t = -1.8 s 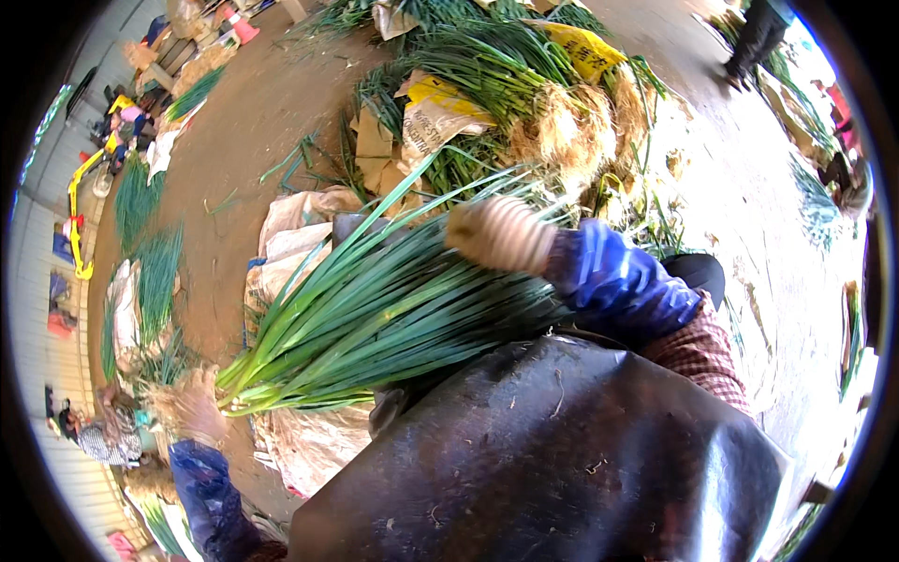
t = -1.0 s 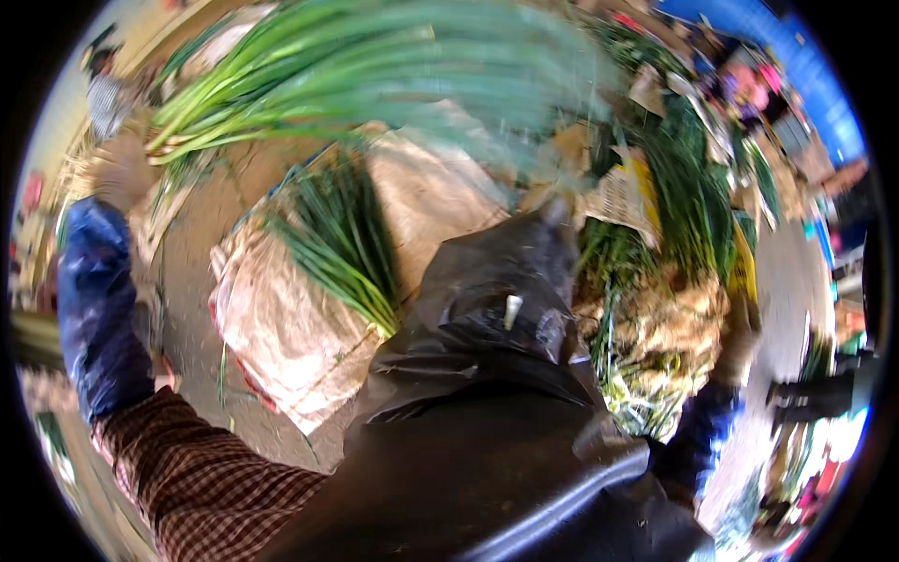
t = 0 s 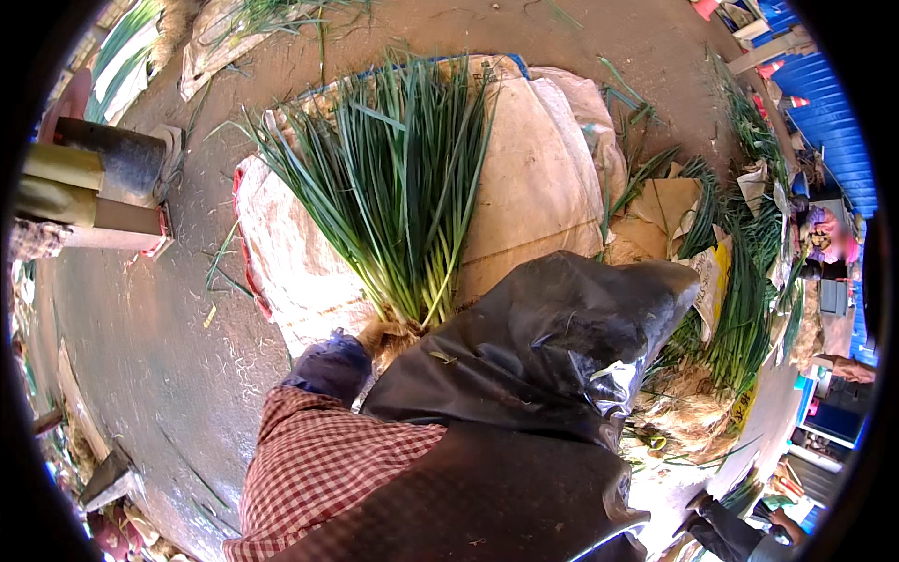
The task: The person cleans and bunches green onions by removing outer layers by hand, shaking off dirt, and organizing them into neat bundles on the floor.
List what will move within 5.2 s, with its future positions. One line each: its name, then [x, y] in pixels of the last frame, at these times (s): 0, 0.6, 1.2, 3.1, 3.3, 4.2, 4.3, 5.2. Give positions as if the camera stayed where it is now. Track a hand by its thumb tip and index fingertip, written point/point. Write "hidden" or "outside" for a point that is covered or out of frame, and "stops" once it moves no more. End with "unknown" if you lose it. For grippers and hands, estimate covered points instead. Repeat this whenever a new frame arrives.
large bunch of green onions: [398, 197] [598, 247] stops
left hand: [400, 322]/[402, 311] [364, 276]/[348, 272] [355, 189]/[353, 186] [394, 126]/[401, 117] [480, 145]/[478, 135] [712, 471]/[734, 475] [713, 462]/[726, 454] [693, 407]/[688, 415]
right hand: [681, 479]/[678, 483] [672, 472]/[671, 475] [670, 475]/[670, 476] [629, 494]/[630, 495] [636, 477]/[637, 473] [614, 415]/[614, 406] [670, 421]/[666, 413] [687, 427]/[687, 423]

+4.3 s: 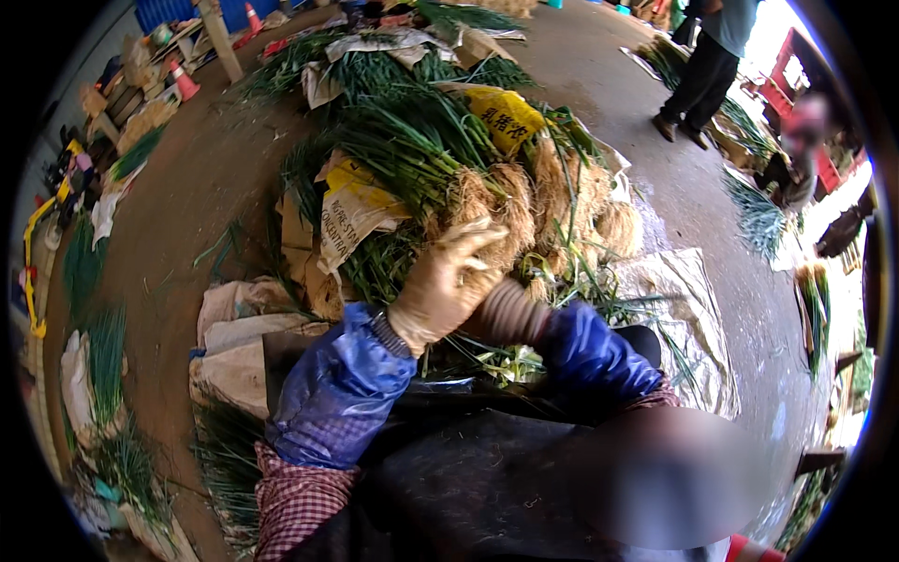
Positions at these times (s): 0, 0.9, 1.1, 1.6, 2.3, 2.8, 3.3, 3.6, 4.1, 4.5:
small bunch of green onions: hidden [429, 211] [427, 230] [447, 249] [472, 228] [468, 231] [466, 240] [469, 247] [447, 248] [384, 231]
left hand: [493, 268]/[496, 232] [438, 278]/[459, 273] [460, 309]/[463, 298] [456, 312]/[465, 306] [482, 328]/[471, 318] [472, 314]/[468, 304] [455, 305]/[472, 300] [467, 315]/[484, 317] [454, 322]/[476, 307] [433, 293]/[439, 269]
right hand: [452, 312]/[446, 312] [462, 288]/[462, 282] [454, 270]/[458, 274] [491, 256]/[487, 256] [474, 229]/[474, 246] [471, 252]/[478, 259] [522, 235]/[508, 241] [466, 276]/[459, 286] [527, 341]/[531, 332] [496, 219]/[492, 203]

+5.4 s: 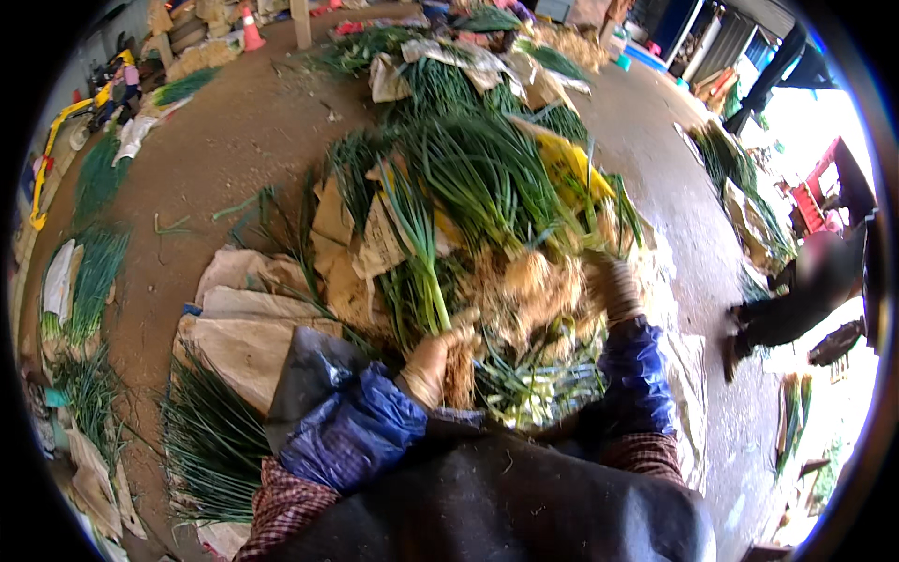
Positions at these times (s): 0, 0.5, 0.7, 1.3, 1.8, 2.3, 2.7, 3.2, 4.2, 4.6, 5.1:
small bunch of green onions: [426, 267] [458, 288] [454, 290] [434, 295] [452, 300] [458, 299] [445, 287] [429, 262] [429, 289] [427, 290] [456, 279]
left hand: [466, 331]/[473, 315] [487, 351]/[492, 335] [480, 349]/[484, 335] [467, 339]/[474, 328] [489, 351]/[497, 349] [500, 369]/[513, 359] [483, 337]/[503, 334] [460, 327]/[470, 320] [480, 348]/[482, 338] [474, 348]/[472, 341] [494, 379]/[496, 366]
right hand: [579, 264]/[580, 244] [507, 309]/[495, 316] [514, 321]/[505, 328] [624, 315]/[608, 301] [495, 312]/[492, 311] [514, 328]/[518, 333] [620, 364]/[622, 359] [522, 259]/[534, 258] [526, 330]/[518, 331] [573, 293]/[562, 297] [475, 292]/[477, 308]

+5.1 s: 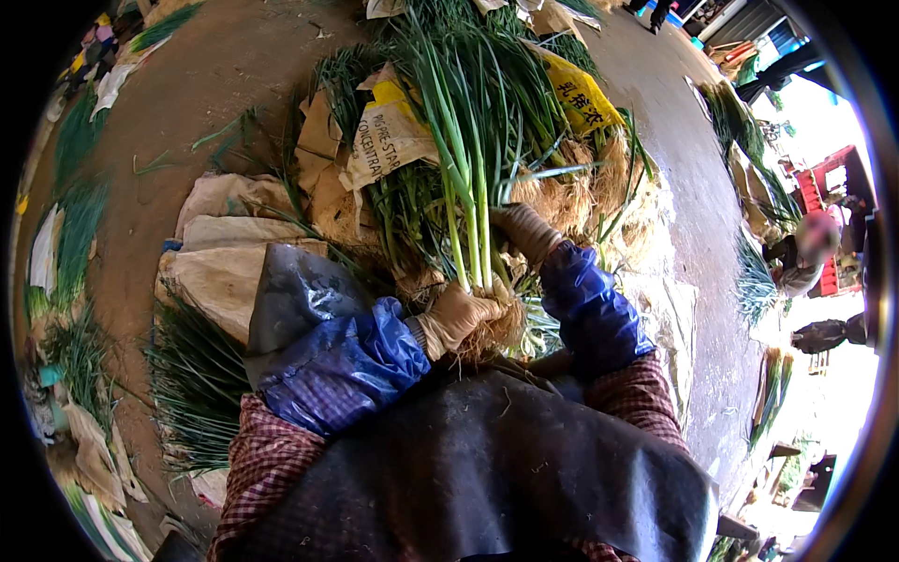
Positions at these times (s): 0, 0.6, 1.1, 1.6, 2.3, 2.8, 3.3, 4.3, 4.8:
small bunch of green onions: [464, 190] [439, 203] [457, 202] [473, 197] [483, 217] [480, 224] [490, 210] [478, 197] [439, 179]
left hand: [500, 304]/[503, 288] [482, 274]/[485, 267] [500, 291]/[497, 280] [501, 301]/[510, 288] [495, 315]/[502, 304] [496, 315]/[496, 305] [502, 320]/[504, 306] [495, 283]/[507, 275] [477, 273]/[483, 260]
right hand: [483, 206]/[484, 224] [624, 238]/[606, 232] [528, 242]/[486, 251] [552, 217]/[507, 211] [529, 291]/[513, 267] [516, 342]/[509, 330] [516, 237]/[514, 224] [673, 339]/[677, 312] [530, 191]/[536, 163]

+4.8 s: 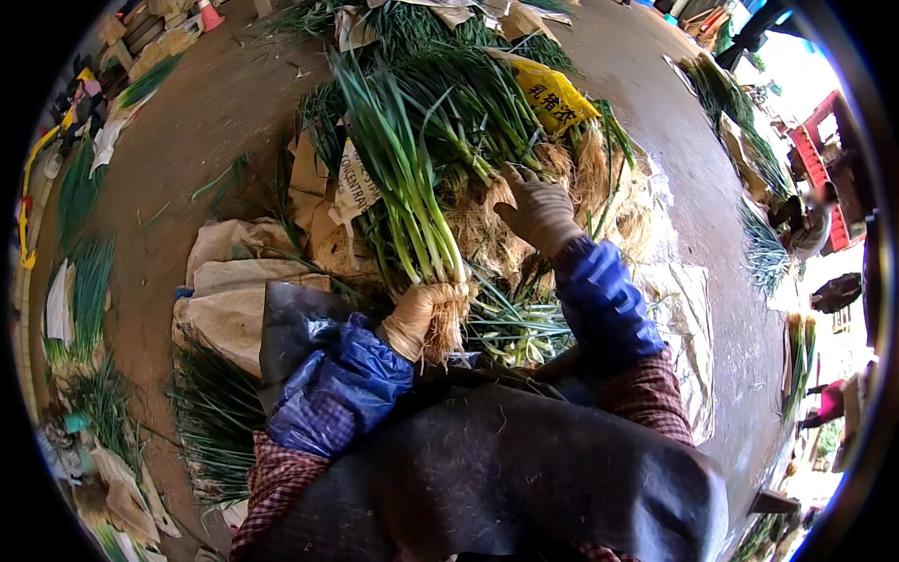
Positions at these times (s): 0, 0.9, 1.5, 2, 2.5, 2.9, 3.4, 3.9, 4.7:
small bunch of green onions: [414, 204] [425, 229] [431, 234] [412, 230] [428, 225] [432, 230] [427, 226] [420, 225] [430, 230]
left hand: [462, 289]/[468, 275] [470, 316]/[473, 296] [470, 305]/[470, 291] [458, 287]/[464, 286] [479, 302]/[479, 290] [470, 305]/[476, 294] [450, 306]/[463, 291] [443, 300]/[459, 287] [471, 311]/[472, 294]
right hand: [509, 201]/[511, 172] [466, 207]/[460, 216] [499, 274]/[498, 267] [595, 261]/[595, 233] [483, 256]/[476, 255] [515, 237]/[501, 237] [512, 245]/[497, 251] [536, 254]/[514, 267] [548, 313]/[555, 296]

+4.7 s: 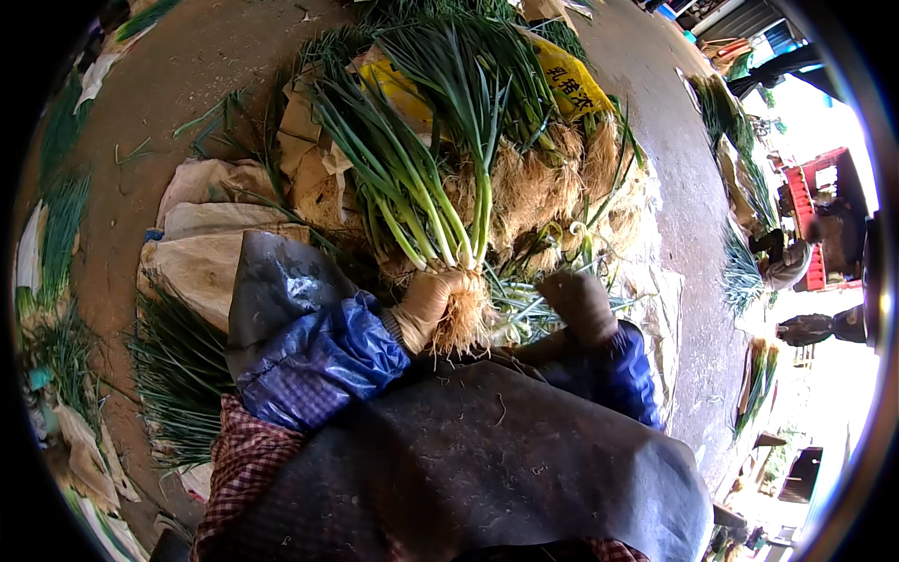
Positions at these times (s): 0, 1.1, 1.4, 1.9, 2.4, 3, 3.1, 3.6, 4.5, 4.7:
long green onion leaf: hidden hidden hidden hidden [540, 165] [659, 288] [660, 291] hidden hidden hidden
left hand: [466, 280]/[470, 262] [463, 283]/[473, 263] [460, 275]/[467, 256] [480, 299]/[486, 281] [473, 290]/[483, 270] [465, 264]/[473, 248] [466, 263]/[474, 248] [458, 266]/[468, 254] [467, 266]/[475, 252] [484, 283]/[483, 262]
right hand: [539, 294]/[547, 277] [503, 284]/[516, 290] [545, 328]/[556, 330] [500, 181]/[496, 197] [528, 199]/[525, 201] [623, 305]/[616, 278] [629, 307]/[622, 279] [537, 213]/[504, 220] [567, 250]/[540, 262] [535, 242]/[531, 202]

